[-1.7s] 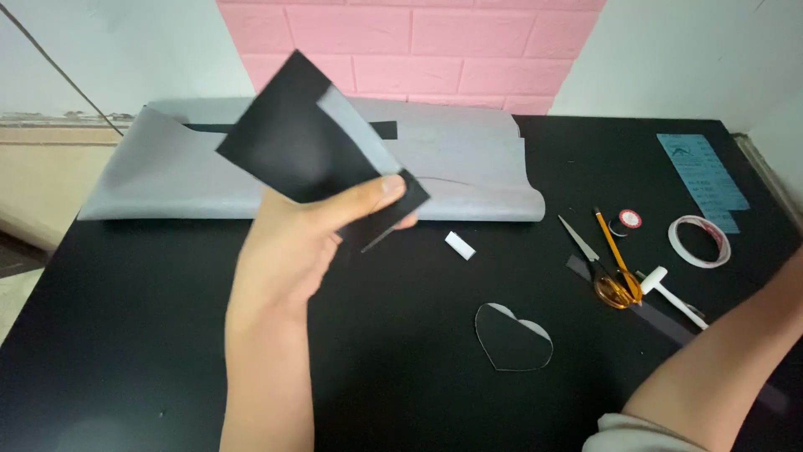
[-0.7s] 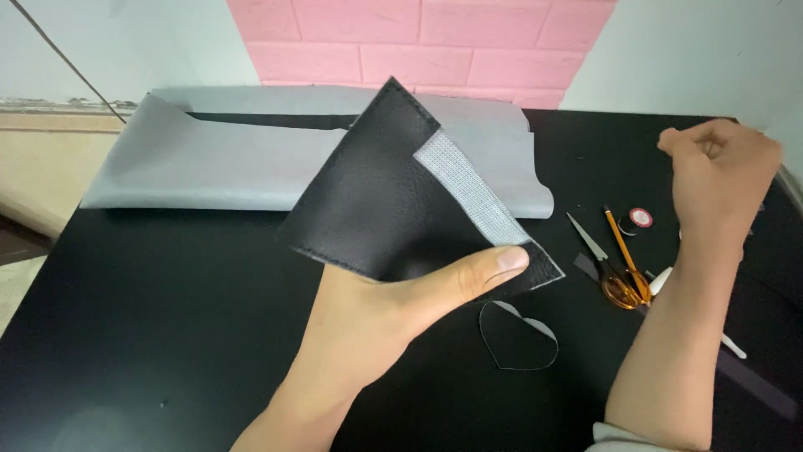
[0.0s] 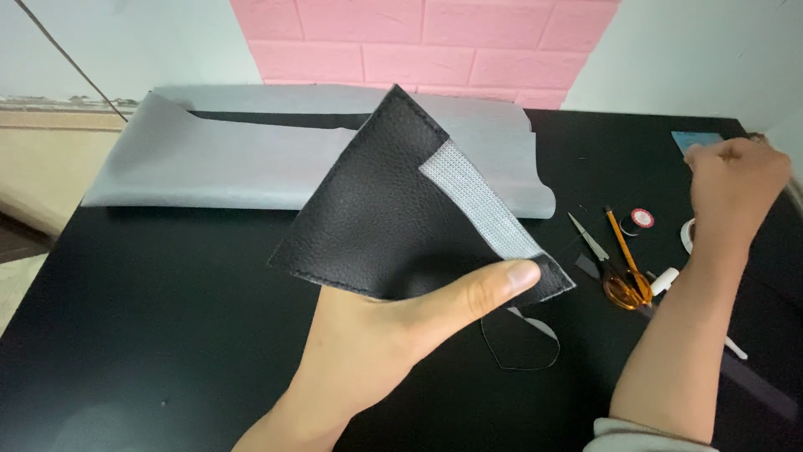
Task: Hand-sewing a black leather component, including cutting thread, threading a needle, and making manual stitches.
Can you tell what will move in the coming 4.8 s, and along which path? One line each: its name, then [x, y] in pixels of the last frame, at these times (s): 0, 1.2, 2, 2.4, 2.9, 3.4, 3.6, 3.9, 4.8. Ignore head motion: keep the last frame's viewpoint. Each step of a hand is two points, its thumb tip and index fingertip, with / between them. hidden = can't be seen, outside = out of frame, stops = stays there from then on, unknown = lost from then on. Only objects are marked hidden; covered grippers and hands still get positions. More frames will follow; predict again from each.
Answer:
black leather piece with grey strip: [412, 207] [445, 196] [455, 207] [462, 215] [463, 217] [464, 221] [464, 222] [450, 201] [480, 201]
sewing needle with black thread: hidden [555, 226] [519, 312] [509, 315] [510, 324] [512, 330] [516, 330] [540, 295] [546, 274]
left hand: [528, 261]/[482, 216] [541, 231]/[511, 166] [488, 293]/[505, 300] [496, 301]/[503, 314] [503, 308]/[512, 320] [505, 313]/[514, 324] [510, 314]/[520, 322] [530, 289]/[527, 282] [529, 265]/[526, 264]
right hand: [692, 160]/[697, 176] [570, 217]/[574, 222] [539, 318]/[549, 300] [519, 314]/[534, 306] [518, 320]/[534, 321] [521, 328]/[530, 325] [530, 323]/[536, 320] [591, 276]/[558, 288] [604, 225]/[567, 270]

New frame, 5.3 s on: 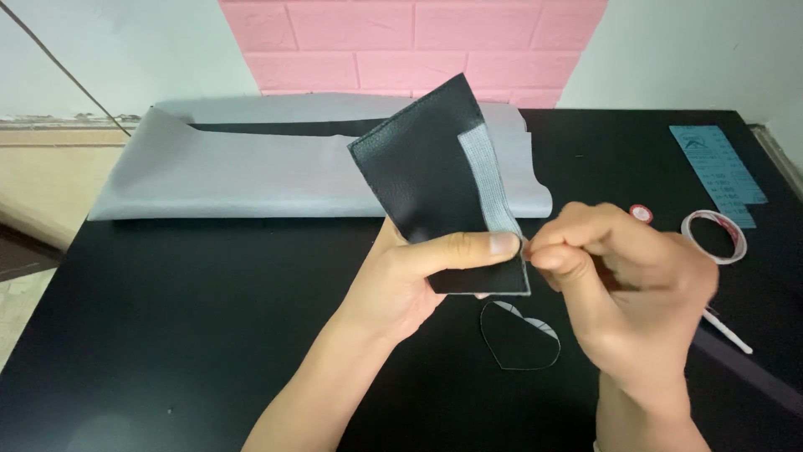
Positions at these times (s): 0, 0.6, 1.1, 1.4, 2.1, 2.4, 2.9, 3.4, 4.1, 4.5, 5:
black leather piece with grey strip: [447, 191] [428, 180] [421, 172] [421, 158] [483, 212] [340, 126] [401, 154] [333, 130] [350, 147] [429, 199] [416, 183]
sewing needle with black thread: [524, 245] [522, 227] [521, 215] [518, 206] [512, 188] [510, 179] hidden hidden hidden hidden hidden
left hand: [511, 241]/[512, 209] [512, 228]/[498, 193] [501, 210]/[479, 157] [496, 193]/[473, 159] [471, 197]/[474, 174] [410, 150]/[382, 134] [446, 173]/[430, 156] [397, 145]/[346, 109] [420, 149]/[388, 139] [480, 188]/[467, 198] [468, 172]/[443, 207]
right hand: [544, 227]/[539, 266] [524, 216]/[515, 219] [524, 202]/[529, 219] [528, 172]/[521, 185] [520, 250]/[545, 274] [524, 190]/[512, 195] [650, 149]/[652, 163] outside/[802, 157] [484, 440]/[498, 431] [489, 214]/[491, 212] [488, 438]/[498, 435]

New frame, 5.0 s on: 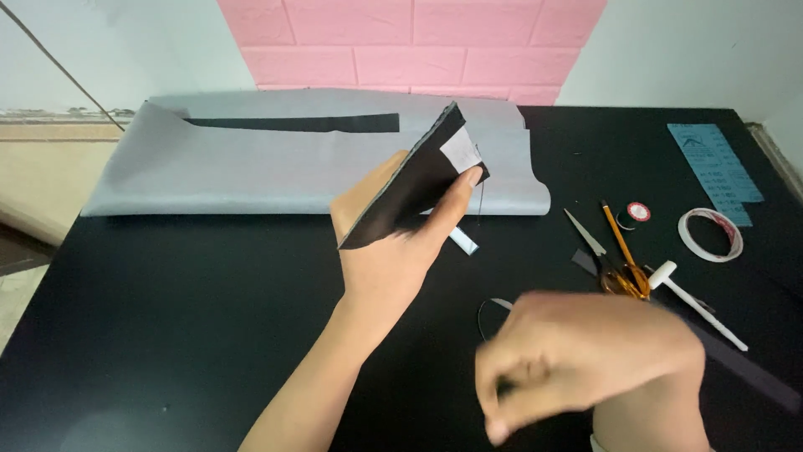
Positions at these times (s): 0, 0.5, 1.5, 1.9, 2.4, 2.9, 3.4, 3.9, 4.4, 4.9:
black leather piece with grey strip: [420, 180] [431, 202] [399, 167] [369, 150] [414, 217] [401, 224] [403, 220] [433, 286] [509, 359] [390, 159]
sewing needle with black thread: hidden hidden hidden hidden hidden [547, 243] [546, 240] [559, 242] [537, 224] [513, 203]
left hand: [473, 169]/[447, 204] [486, 185]/[462, 208] [471, 167]/[452, 186] [450, 165]/[430, 142] [527, 235]/[508, 197] [518, 234]/[504, 206] [527, 236]/[511, 209] [538, 247]/[540, 235] [540, 281]/[576, 257] [493, 195]/[461, 143]
right hand: [491, 438]/[501, 434] [528, 193]/[505, 217] [457, 326]/[470, 339] [669, 234]/[612, 176] [620, 231]/[607, 240] [556, 240]/[558, 236] [557, 239]/[561, 246] [566, 239]/[571, 239] [599, 237]/[604, 213] [539, 232]/[536, 194]

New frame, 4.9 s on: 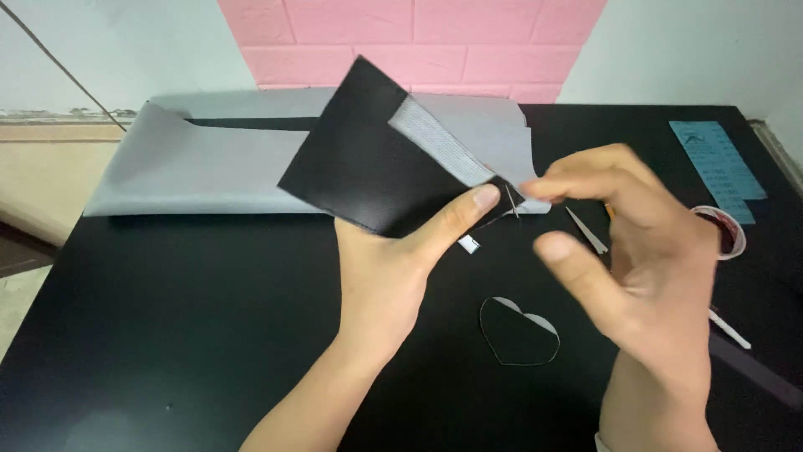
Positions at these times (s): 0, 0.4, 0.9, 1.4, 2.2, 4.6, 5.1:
black leather piece with grey strip: [389, 157] [408, 158] [422, 166] [458, 184] [441, 176] [361, 149] [357, 154]
sewing needle with black thread: [512, 201] [523, 216] [536, 212] [639, 161] hidden hidden hidden
left hand: [492, 193]/[460, 141] [509, 201]/[484, 167] [517, 216]/[498, 169] [535, 240]/[515, 179] [516, 236]/[510, 170] [467, 207]/[428, 134] [475, 200]/[426, 145]
right hand: [539, 230]/[535, 191] [517, 238]/[531, 201] [534, 217]/[540, 213] [647, 160]/[663, 174] [692, 114]/[688, 108] unknown

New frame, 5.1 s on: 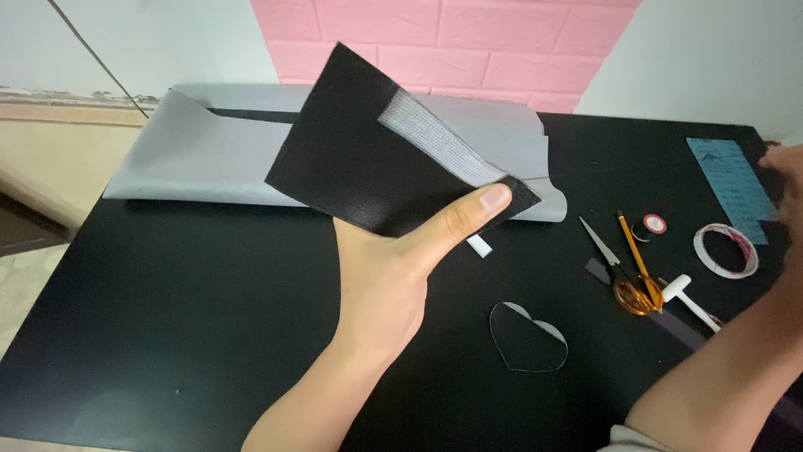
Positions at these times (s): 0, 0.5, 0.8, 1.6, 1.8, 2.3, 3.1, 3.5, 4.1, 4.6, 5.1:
black leather piece with grey strip: [391, 151] [435, 156] [460, 174] [495, 192] [493, 190] [496, 194] [510, 207] [519, 222] [512, 220] [510, 225] [478, 202]
left hand: [506, 203]/[460, 146] [523, 217]/[486, 149] [546, 242]/[528, 161] [570, 272]/[567, 188] [571, 270]/[569, 211] [571, 274]/[568, 203] [573, 275]/[568, 202] [576, 284]/[575, 238] [579, 285]/[576, 235] [584, 292]/[580, 240] [557, 250]/[538, 195]

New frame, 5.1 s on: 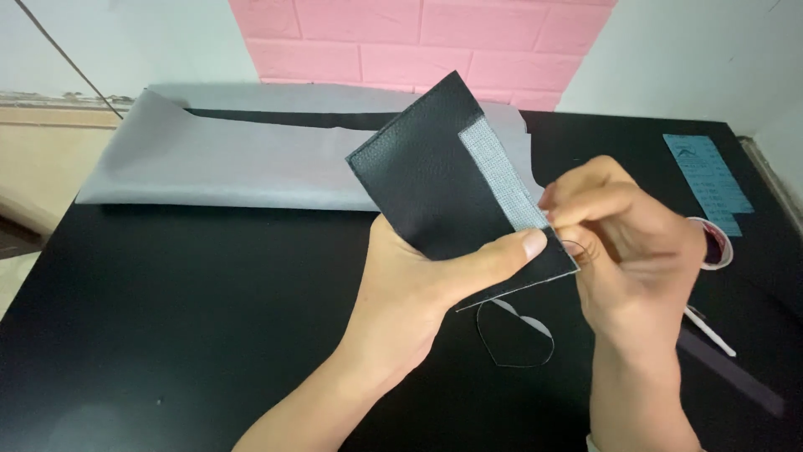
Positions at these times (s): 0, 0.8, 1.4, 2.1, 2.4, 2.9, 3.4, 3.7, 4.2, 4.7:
black leather piece with grey strip: [459, 195] [448, 167] [458, 176] [472, 178] [482, 186] [469, 183] [477, 181] [479, 184] [423, 146] [346, 117]
sewing needle with black thread: hidden [535, 222] [512, 219] [511, 242] [510, 251] [506, 224] [521, 208] [530, 198] [545, 182] hidden
left hand: [536, 239]/[517, 187] [526, 215]/[498, 157] [501, 199]/[474, 206] [497, 210]/[453, 230] [503, 217]/[453, 242] [494, 212]/[476, 209] [489, 208]/[467, 221] [495, 212]/[470, 225] [479, 191]/[459, 200] [404, 145]/[387, 153]
right hand: [555, 225]/[549, 223] [569, 190]/[555, 183] [518, 223]/[544, 281] [510, 223]/[511, 254] [505, 235]/[540, 280] [504, 234]/[551, 274] [501, 215]/[531, 266] [507, 220]/[550, 270] [553, 175]/[558, 183] [764, 172]/[750, 191]

